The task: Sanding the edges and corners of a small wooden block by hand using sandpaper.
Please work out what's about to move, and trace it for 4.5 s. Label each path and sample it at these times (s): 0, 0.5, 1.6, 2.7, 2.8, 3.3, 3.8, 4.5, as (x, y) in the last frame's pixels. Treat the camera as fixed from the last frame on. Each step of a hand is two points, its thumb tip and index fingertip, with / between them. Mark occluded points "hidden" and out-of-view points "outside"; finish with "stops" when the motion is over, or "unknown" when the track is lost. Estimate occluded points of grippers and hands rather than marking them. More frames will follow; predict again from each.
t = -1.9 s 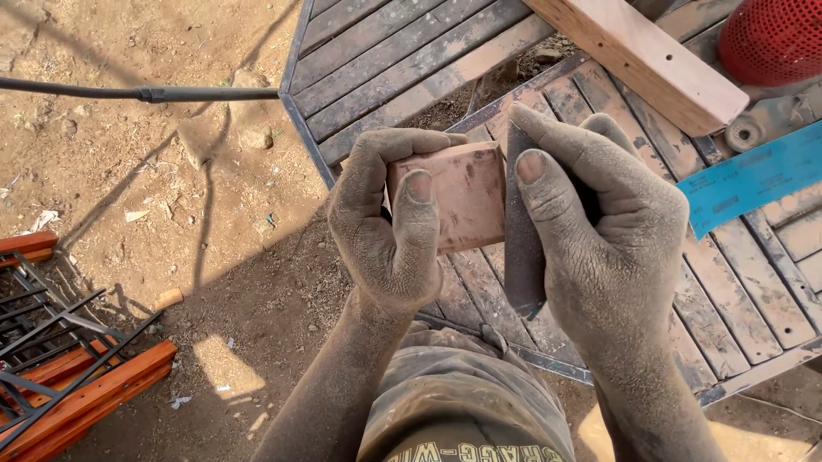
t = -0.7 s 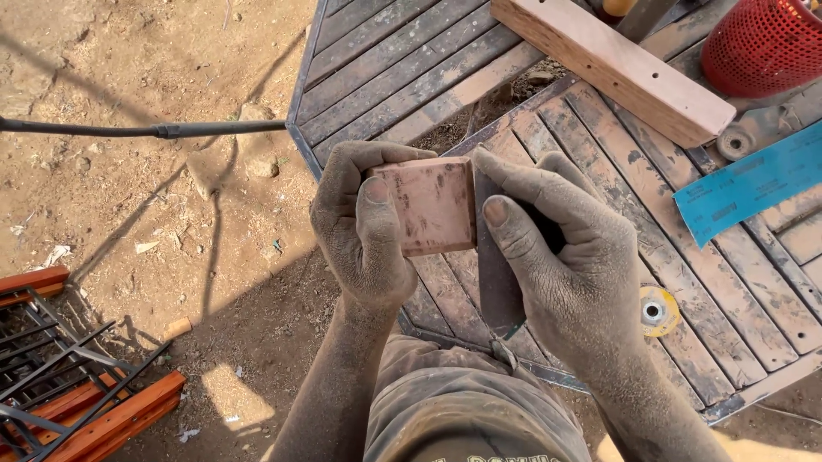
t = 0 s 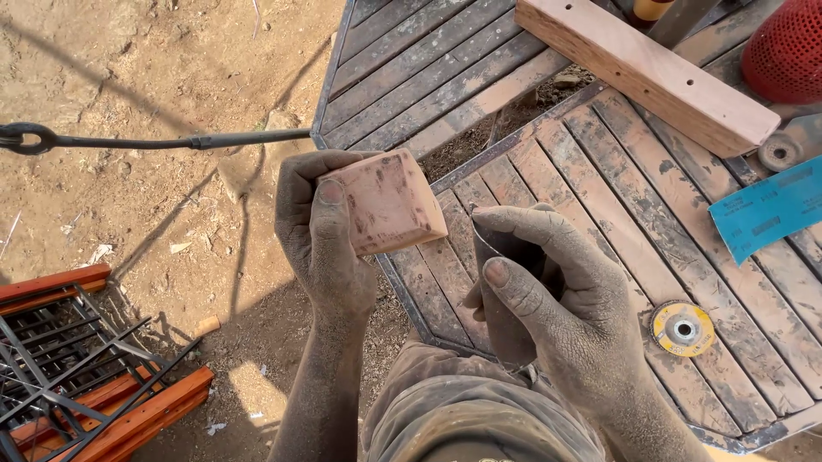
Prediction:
long tapered wooden block: (392, 201) (396, 213) (409, 261) (387, 262) (393, 269) (373, 238) (381, 238) (446, 279)
small dark piece of sandpaper: (509, 302) (468, 320) (464, 304) (452, 342) (450, 324) (428, 296) (451, 229) (506, 312)
left hand: (332, 185)/(355, 166) (321, 181)/(357, 174) (359, 220)/(388, 219) (334, 233)/(361, 227) (340, 235)/(368, 231) (296, 216)/(321, 207) (331, 207)/(361, 202) (403, 246)/(437, 238)
right hand: (493, 266)/(483, 225) (446, 267)/(421, 229) (456, 232)/(434, 196) (432, 278)/(414, 256) (439, 259)/(426, 225) (413, 316)/(396, 270) (432, 255)/(410, 206) (511, 246)/(484, 203)

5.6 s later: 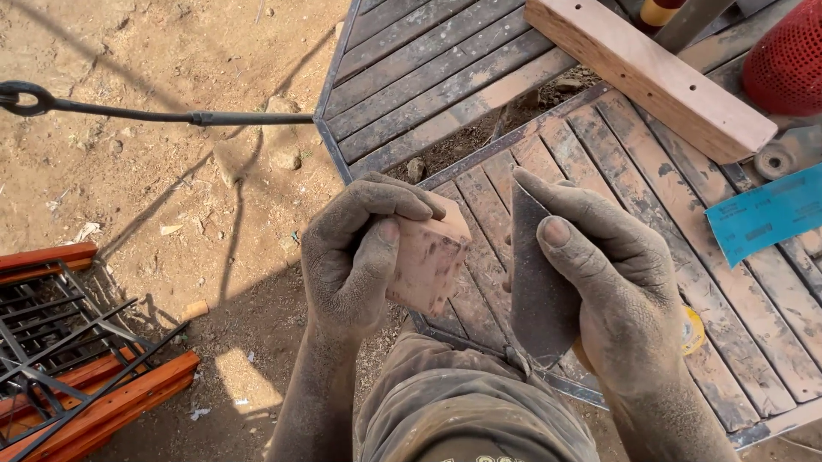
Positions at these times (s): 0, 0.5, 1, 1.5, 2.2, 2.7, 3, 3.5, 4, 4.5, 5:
long tapered wooden block: (430, 257) (406, 226) (383, 211) (369, 205) (428, 222) (435, 235) (434, 236) (434, 240) (437, 250) (450, 262) (397, 230)
small dark piece of sandpaper: (539, 285) (485, 315) (456, 328) (443, 338) (471, 286) (490, 289) (491, 285) (491, 302) (487, 307) (500, 291) (486, 333)
left hand: (393, 225)/(422, 216) (362, 188)/(390, 155) (299, 189)/(327, 165) (300, 221)/(306, 179) (391, 204)/(405, 175) (397, 214)/(417, 192) (395, 215)/(418, 190) (397, 224)/(413, 195) (399, 235)/(423, 208) (420, 254)/(436, 221) (337, 225)/(354, 193)
right hand: (549, 229)/(527, 182) (477, 263)/(446, 224) (443, 278)/(415, 242) (433, 291)/(405, 251) (485, 221)/(479, 186) (493, 220)/(480, 178) (495, 219)/(478, 182) (490, 241)/(473, 205) (489, 252)/(471, 221) (500, 219)/(482, 198) (478, 280)/(454, 247)

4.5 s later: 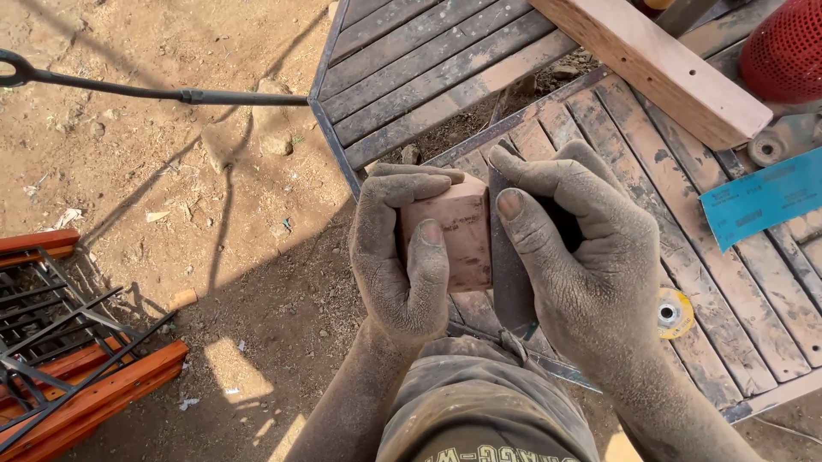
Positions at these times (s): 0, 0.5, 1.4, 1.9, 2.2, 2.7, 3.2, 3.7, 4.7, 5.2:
long tapered wooden block: (460, 234) (404, 201) (437, 217) (434, 221) (441, 222) (379, 161) (417, 164) (433, 176) outside outside
small dark piece of sandpaper: (510, 263) (496, 305) (489, 263) (495, 288) (510, 299) (610, 253) (570, 287) (554, 247) hidden hidden
left hand: (430, 224)/(444, 192) (343, 194)/(360, 163) (407, 201)/(430, 173) (402, 208)/(420, 177) (409, 209)/(429, 176) (330, 129)/(299, 88) (416, 185)/(317, 99) (447, 204)/(362, 123) outside outside
right hand: (510, 191)/(491, 170) (487, 253)/(461, 221) (486, 207)/(462, 166) (481, 233)/(461, 201) (494, 252)/(469, 210) (633, 221)/(648, 187) (567, 269)/(574, 262) (636, 227)/(638, 220) (273, 453)/(266, 386) unknown

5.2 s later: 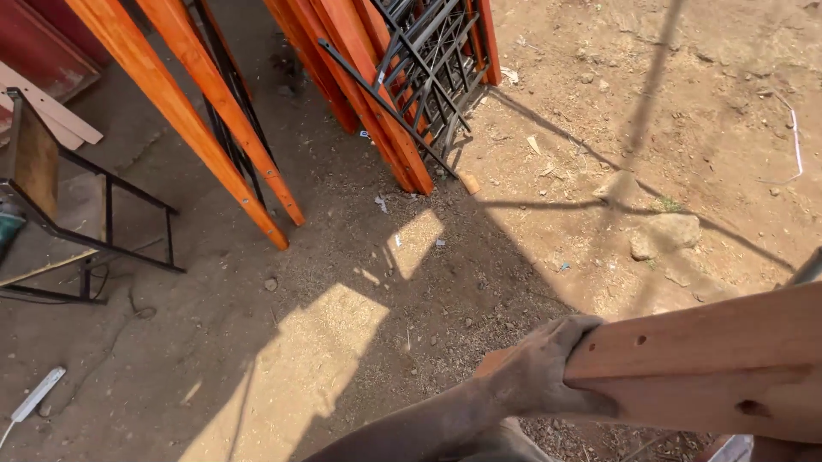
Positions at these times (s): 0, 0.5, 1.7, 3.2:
long tapered wooden block: (681, 366) (582, 253) (183, 200) outside
left hand: (610, 412)/(606, 325) (445, 270)/(471, 274) (147, 373)/(192, 370) outside

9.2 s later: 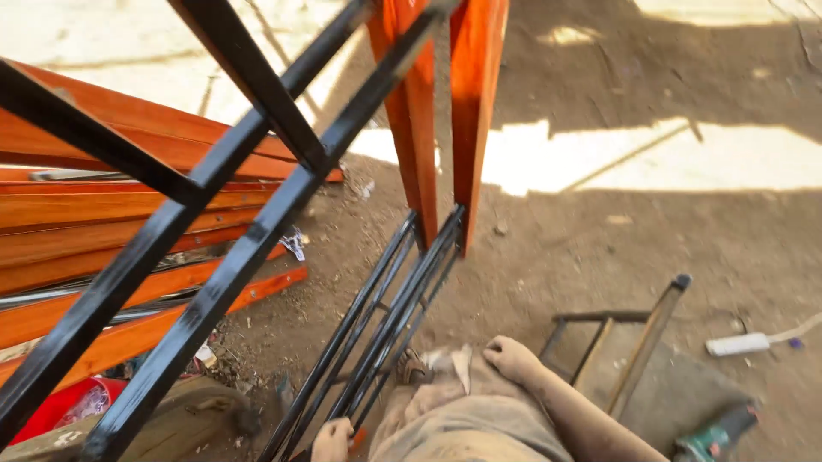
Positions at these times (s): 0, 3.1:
left hand: (342, 416)/(349, 424) outside
right hand: (486, 354)/(487, 358) outside

